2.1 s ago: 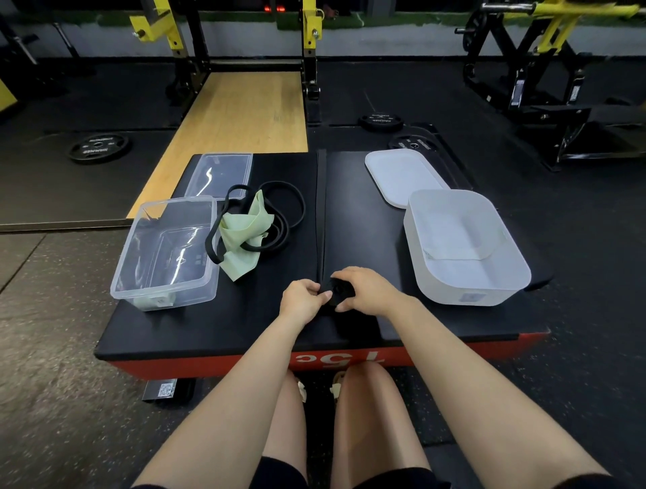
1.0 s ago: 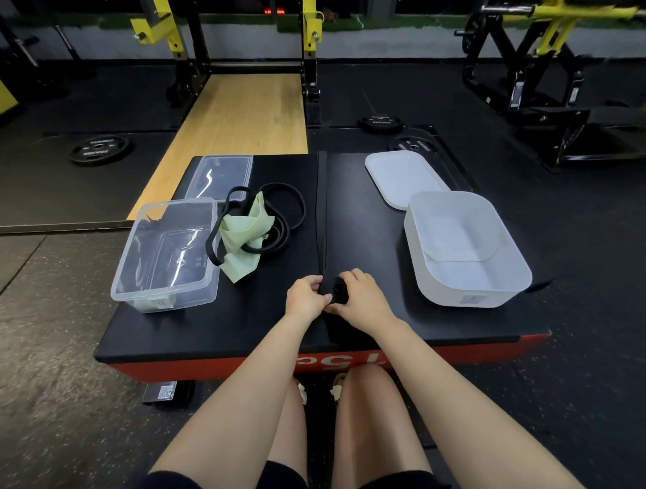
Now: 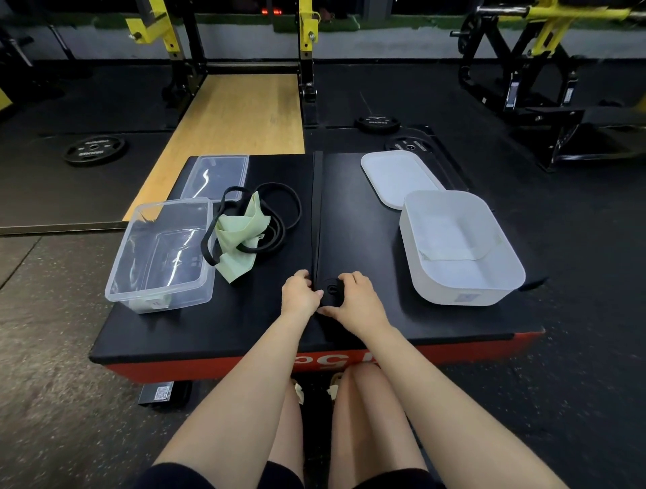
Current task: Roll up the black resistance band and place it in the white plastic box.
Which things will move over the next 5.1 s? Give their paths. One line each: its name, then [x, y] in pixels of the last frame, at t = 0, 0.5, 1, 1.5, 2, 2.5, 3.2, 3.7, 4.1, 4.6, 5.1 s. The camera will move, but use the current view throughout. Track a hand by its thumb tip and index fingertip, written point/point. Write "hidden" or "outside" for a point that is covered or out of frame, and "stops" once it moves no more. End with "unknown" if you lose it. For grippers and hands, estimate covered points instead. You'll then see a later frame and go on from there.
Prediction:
left hand: [319, 291]/[306, 273] [322, 289]/[313, 288] [318, 291]/[311, 291] [321, 296]/[313, 279] [319, 290]/[312, 288] [320, 289]/[310, 280] [319, 291]/[311, 278] [316, 289]/[313, 289] [318, 288]/[311, 277] [316, 289]/[309, 277] [315, 291]/[313, 290]
right hand: [318, 306]/[338, 274] [336, 312]/[327, 274] [329, 321]/[331, 271] [319, 303]/[339, 270] [334, 313]/[327, 271] [323, 302]/[335, 268] [317, 300]/[344, 270] [330, 313]/[332, 270] [327, 314]/[332, 269] [317, 300]/[341, 271] [334, 313]/[328, 270]

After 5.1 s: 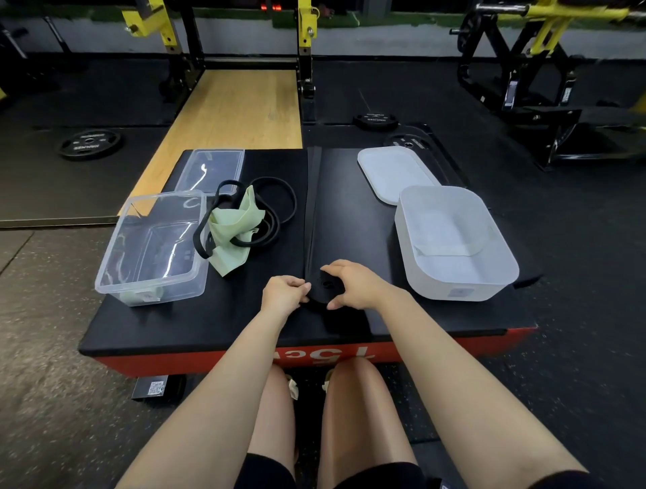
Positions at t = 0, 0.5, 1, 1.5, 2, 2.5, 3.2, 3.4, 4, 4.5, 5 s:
left hand: [308, 285]/[306, 284] [309, 285]/[304, 285] [311, 287]/[299, 267] [309, 283]/[302, 281] [308, 284]/[299, 271] [316, 294]/[304, 276] [310, 282]/[301, 273] [310, 281]/[300, 271] [316, 287]/[302, 273] [310, 280]/[300, 268] [306, 278]/[299, 266]
right hand: [327, 307]/[322, 264] [317, 312]/[330, 259] [311, 294]/[334, 259] [327, 306]/[321, 260] [303, 301]/[338, 266] [316, 303]/[328, 257] [323, 313]/[331, 257] [305, 295]/[339, 262] [316, 303]/[324, 257] [326, 306]/[317, 257] [301, 294]/[332, 261]

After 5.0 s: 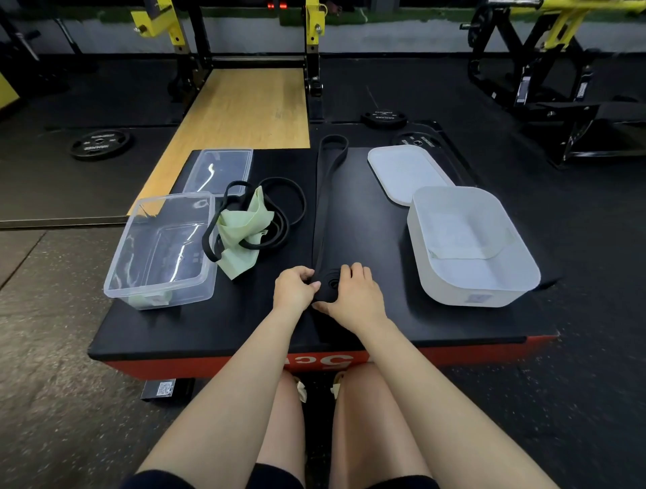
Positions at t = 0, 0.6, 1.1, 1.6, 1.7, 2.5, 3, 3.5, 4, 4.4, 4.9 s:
right hand: [312, 299]/[343, 265] [327, 308]/[333, 258] [334, 314]/[335, 258] [316, 297]/[346, 260] [317, 299]/[343, 258] [334, 311]/[326, 257] [310, 300]/[345, 260] [328, 308]/[331, 257] [348, 311]/[321, 261] [348, 313]/[322, 260] [314, 298]/[343, 259]

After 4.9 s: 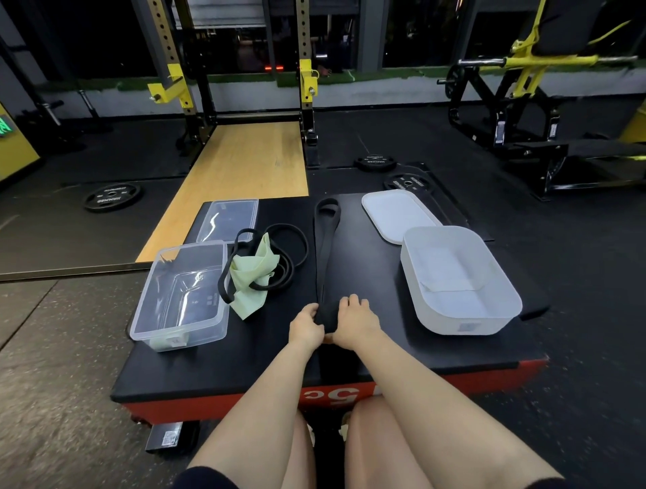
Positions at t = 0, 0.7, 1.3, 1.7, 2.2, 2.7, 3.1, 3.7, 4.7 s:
left hand: [318, 328]/[314, 304] [320, 316]/[311, 305] [319, 317]/[312, 307] [324, 322]/[309, 296] [320, 314]/[312, 307] stops
right hand: [320, 333]/[345, 296] [341, 342]/[328, 294] [321, 337]/[345, 291] [321, 332]/[337, 291] [348, 338]/[323, 292] [317, 330]/[347, 286] [331, 339]/[334, 287] [326, 281]/[332, 284] [331, 281]/[333, 268]

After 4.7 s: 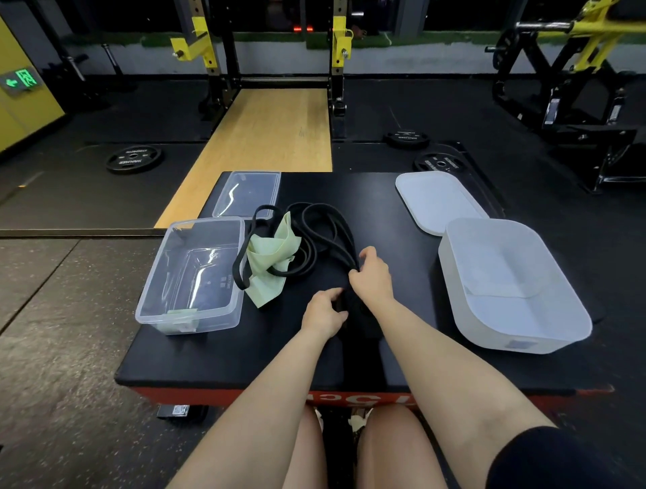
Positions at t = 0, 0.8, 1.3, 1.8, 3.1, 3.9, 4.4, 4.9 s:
right hand: [358, 273]/[360, 258] [341, 318]/[376, 285] [339, 325]/[378, 281] [353, 337]/[364, 277] [355, 336]/[364, 278] [346, 339]/[378, 286] [352, 338]/[367, 280] [344, 335]/[362, 282]

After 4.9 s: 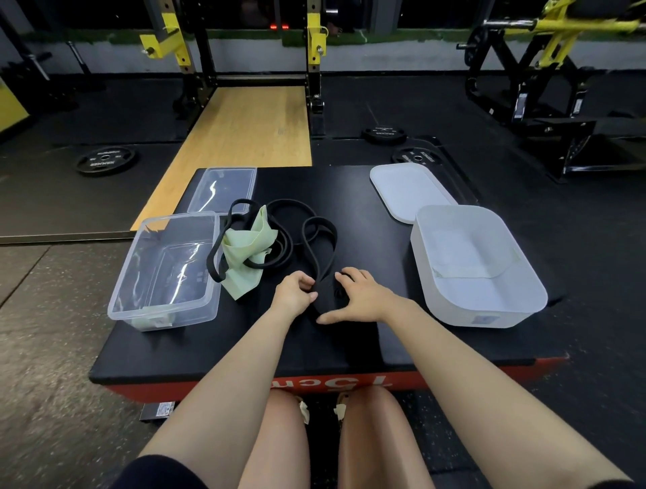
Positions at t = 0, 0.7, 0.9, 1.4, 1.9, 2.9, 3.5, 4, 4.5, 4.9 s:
left hand: [314, 295]/[312, 285] [313, 299]/[317, 275] [315, 290]/[315, 283] [314, 297]/[314, 272] [311, 296]/[318, 274] [319, 287]/[321, 271] [316, 285]/[321, 270] [315, 284]/[321, 271] [316, 285]/[323, 272] [317, 280]/[320, 278]
right hand: [320, 321]/[337, 270] [319, 317]/[346, 270] [325, 322]/[338, 267] [335, 326]/[332, 267] [313, 311]/[354, 273] [331, 324]/[336, 264] [352, 268]/[338, 241] [361, 276]/[352, 272] [337, 318]/[359, 276] [331, 327]/[366, 276]

